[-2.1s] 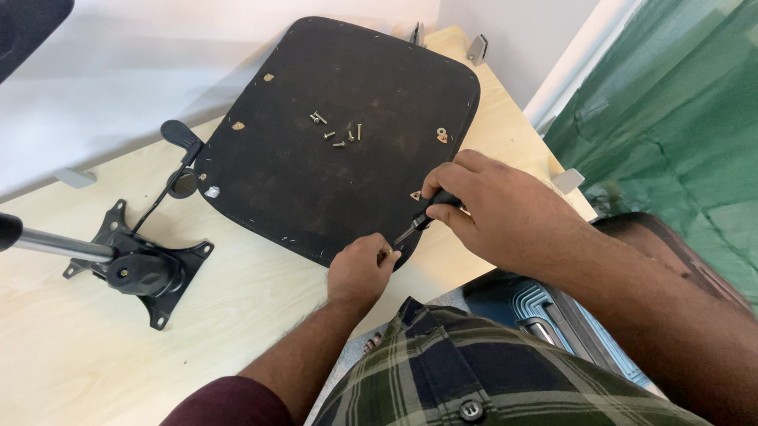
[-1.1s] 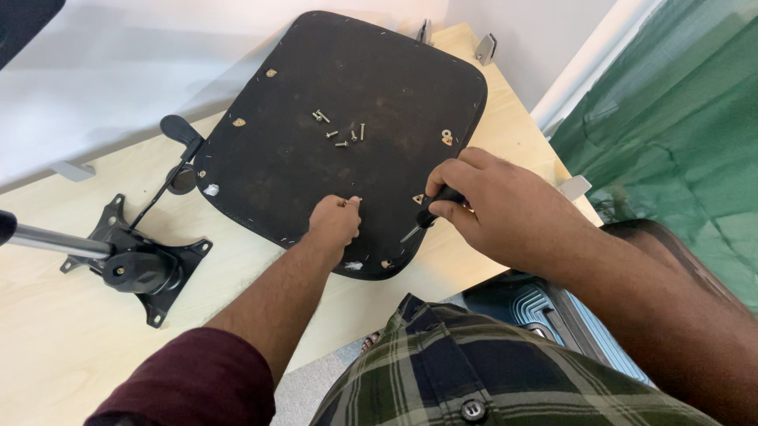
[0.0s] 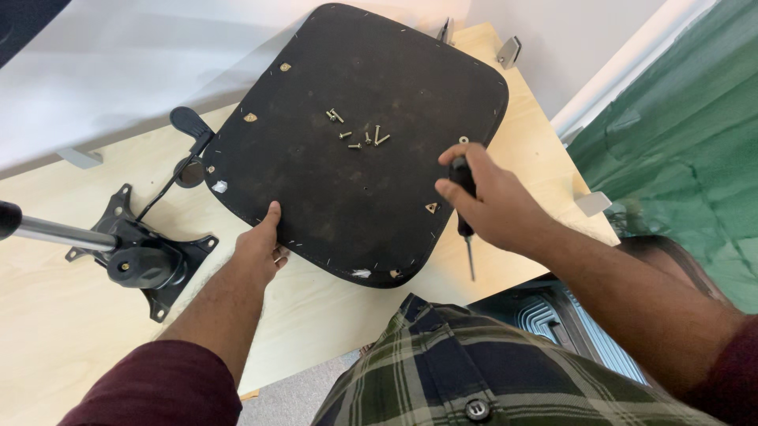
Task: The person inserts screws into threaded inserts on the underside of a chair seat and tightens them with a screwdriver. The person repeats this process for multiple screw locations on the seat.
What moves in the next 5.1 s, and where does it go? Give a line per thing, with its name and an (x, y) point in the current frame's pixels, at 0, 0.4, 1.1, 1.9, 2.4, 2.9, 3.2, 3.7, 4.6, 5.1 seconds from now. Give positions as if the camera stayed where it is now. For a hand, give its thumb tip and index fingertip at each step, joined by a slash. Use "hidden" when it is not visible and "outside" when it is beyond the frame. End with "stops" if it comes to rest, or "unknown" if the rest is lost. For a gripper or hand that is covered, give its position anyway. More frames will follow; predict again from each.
black chair seat: (359, 144) (363, 154) (377, 156) (379, 161) (380, 182) (385, 183) (383, 181) (383, 189) (370, 188) (368, 188)
black-handled screwdriver: (464, 213) (453, 244) (468, 266) (498, 243) (528, 206) (504, 250) (499, 254) (526, 210) (505, 243) (509, 190)
left hand: (276, 203)/(281, 227) (301, 228)/(309, 250) (274, 204)/(235, 209) (298, 247)/(254, 255) (349, 294)/(304, 308) (303, 246)/(298, 264) (297, 229)/(291, 249) (343, 271)/(350, 292) (222, 248)/(229, 261) (251, 281)/(262, 294)
right hand: (446, 190)/(453, 169) (447, 263)/(442, 238) (465, 295)/(463, 259) (501, 262)/(496, 233) (543, 224)/(528, 197) (488, 260)/(511, 249) (480, 268)/(502, 250) (517, 229)/(527, 200) (481, 258)/(515, 227) (494, 210)/(515, 177)

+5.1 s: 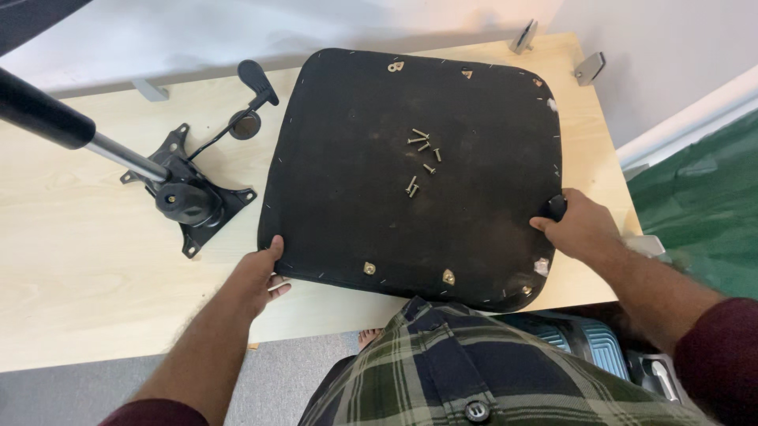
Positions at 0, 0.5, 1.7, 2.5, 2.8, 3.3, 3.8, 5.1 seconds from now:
black chair seat: (413, 175) (412, 165) (391, 184) stops
black-handled screwdriver: (557, 207) (550, 166) (431, 247) (427, 259) (428, 261) (423, 268) stops
left hand: (281, 238)/(288, 252) (293, 259)/(290, 280) (365, 298)/(394, 278) (359, 287)/(392, 261) (359, 287)/(392, 262) (351, 283)/(389, 260) (348, 288)/(387, 258) (391, 264)/(389, 262)
right hand: (534, 224)/(566, 195) (530, 186)/(551, 161) (424, 234)/(444, 221) (417, 259)/(440, 241) (419, 260)/(442, 242) (415, 268)/(441, 250) stops

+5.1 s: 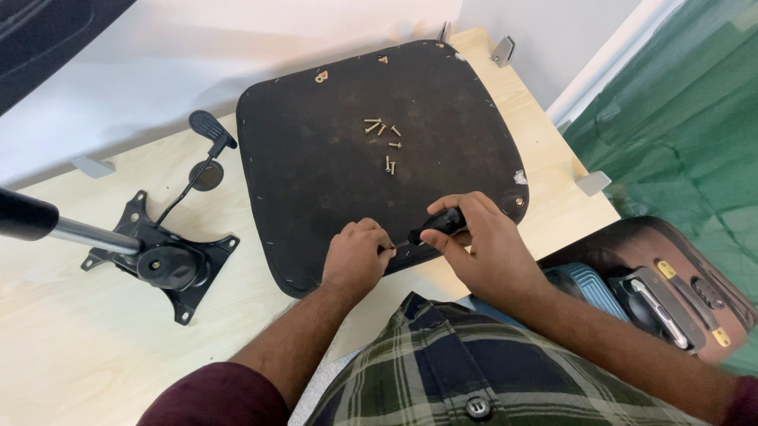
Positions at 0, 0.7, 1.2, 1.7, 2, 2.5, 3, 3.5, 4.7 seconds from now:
black-handled screwdriver: (429, 231) (410, 227) (395, 228) (398, 222) (399, 217) (391, 215) (399, 220) (396, 217) (388, 221)
brass screw: (390, 248) (389, 248) (390, 256) (389, 263) (388, 261) (396, 263) (395, 265) (394, 269) (390, 269)
left hand: (392, 252)/(389, 251) (390, 253)/(389, 250) (378, 238)/(373, 241) (410, 200)/(397, 188) (405, 197)/(392, 192) (400, 186)/(381, 192) (411, 195)/(393, 183) (409, 206)/(393, 189) (396, 196)/(376, 187)
right hand: (426, 237)/(438, 214) (403, 245)/(405, 219) (398, 242)/(385, 228) (408, 226)/(391, 205) (397, 219)/(393, 189) (386, 226)/(390, 181) (396, 224)/(394, 190) (391, 237)/(382, 209) (394, 221)/(393, 198)

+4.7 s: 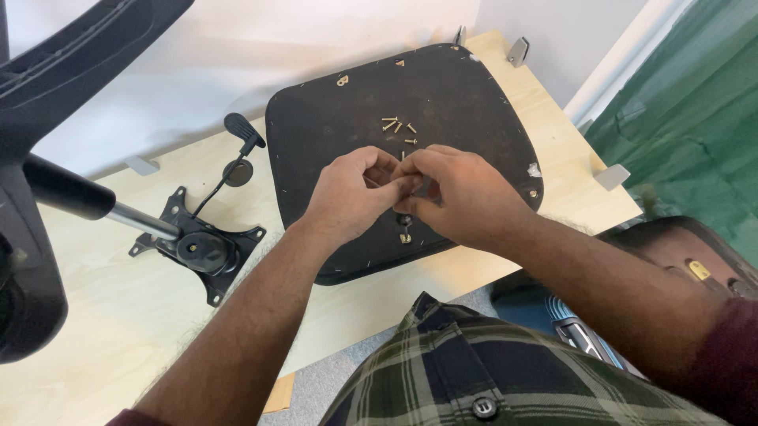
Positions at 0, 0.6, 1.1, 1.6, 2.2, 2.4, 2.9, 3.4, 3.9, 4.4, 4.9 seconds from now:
left hand: (413, 186)/(395, 179) (419, 183)/(401, 168) (415, 186)/(404, 173) (420, 182)/(409, 170) (422, 185)/(408, 171) (419, 186)/(404, 169) (417, 187)/(411, 165) stops

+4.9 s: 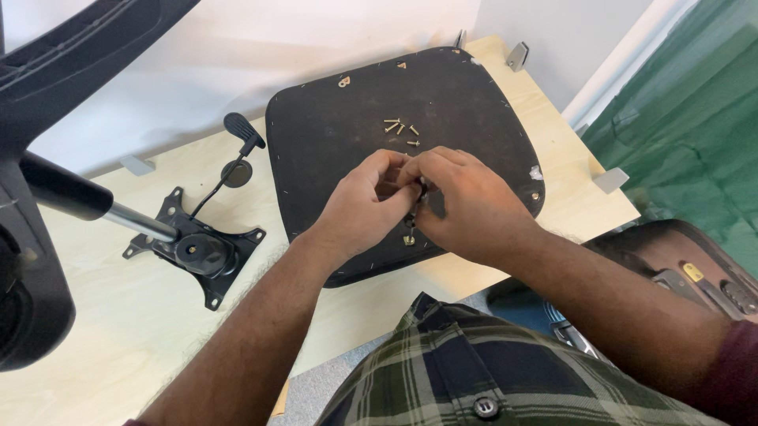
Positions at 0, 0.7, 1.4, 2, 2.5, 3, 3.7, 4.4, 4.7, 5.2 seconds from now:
left hand: (419, 185)/(414, 168) (417, 196)/(390, 191) (417, 189)/(411, 173) (416, 193)/(395, 196) (421, 195)/(398, 195) (423, 194)/(400, 190) (420, 195)/(417, 180) (418, 191)/(419, 173) (417, 198)/(400, 195) (413, 195)/(399, 189)

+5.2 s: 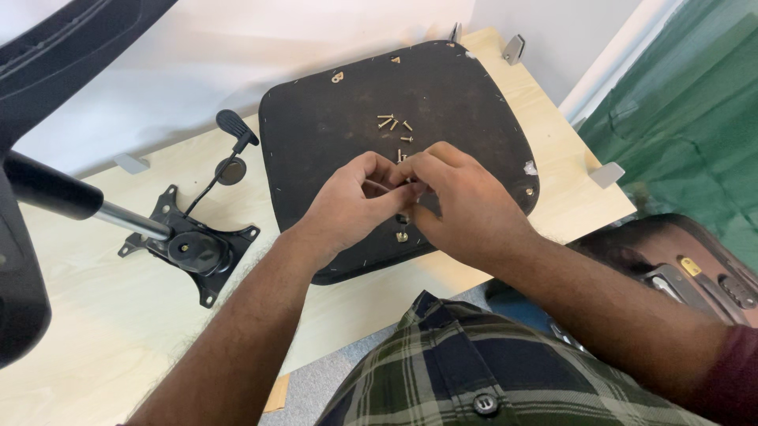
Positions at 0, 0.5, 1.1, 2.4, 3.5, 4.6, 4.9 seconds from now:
left hand: (409, 193)/(396, 188) (415, 199)/(396, 185) (414, 185)/(412, 169) (417, 185)/(402, 179) (408, 188)/(412, 171) (407, 182)/(414, 162) (414, 189)/(397, 179)
right hand: (411, 212)/(407, 186) (412, 213)/(395, 191) (404, 209)/(394, 180) (413, 210)/(407, 182) (406, 205)/(397, 178) (412, 202)/(395, 171) (412, 207)/(400, 176)

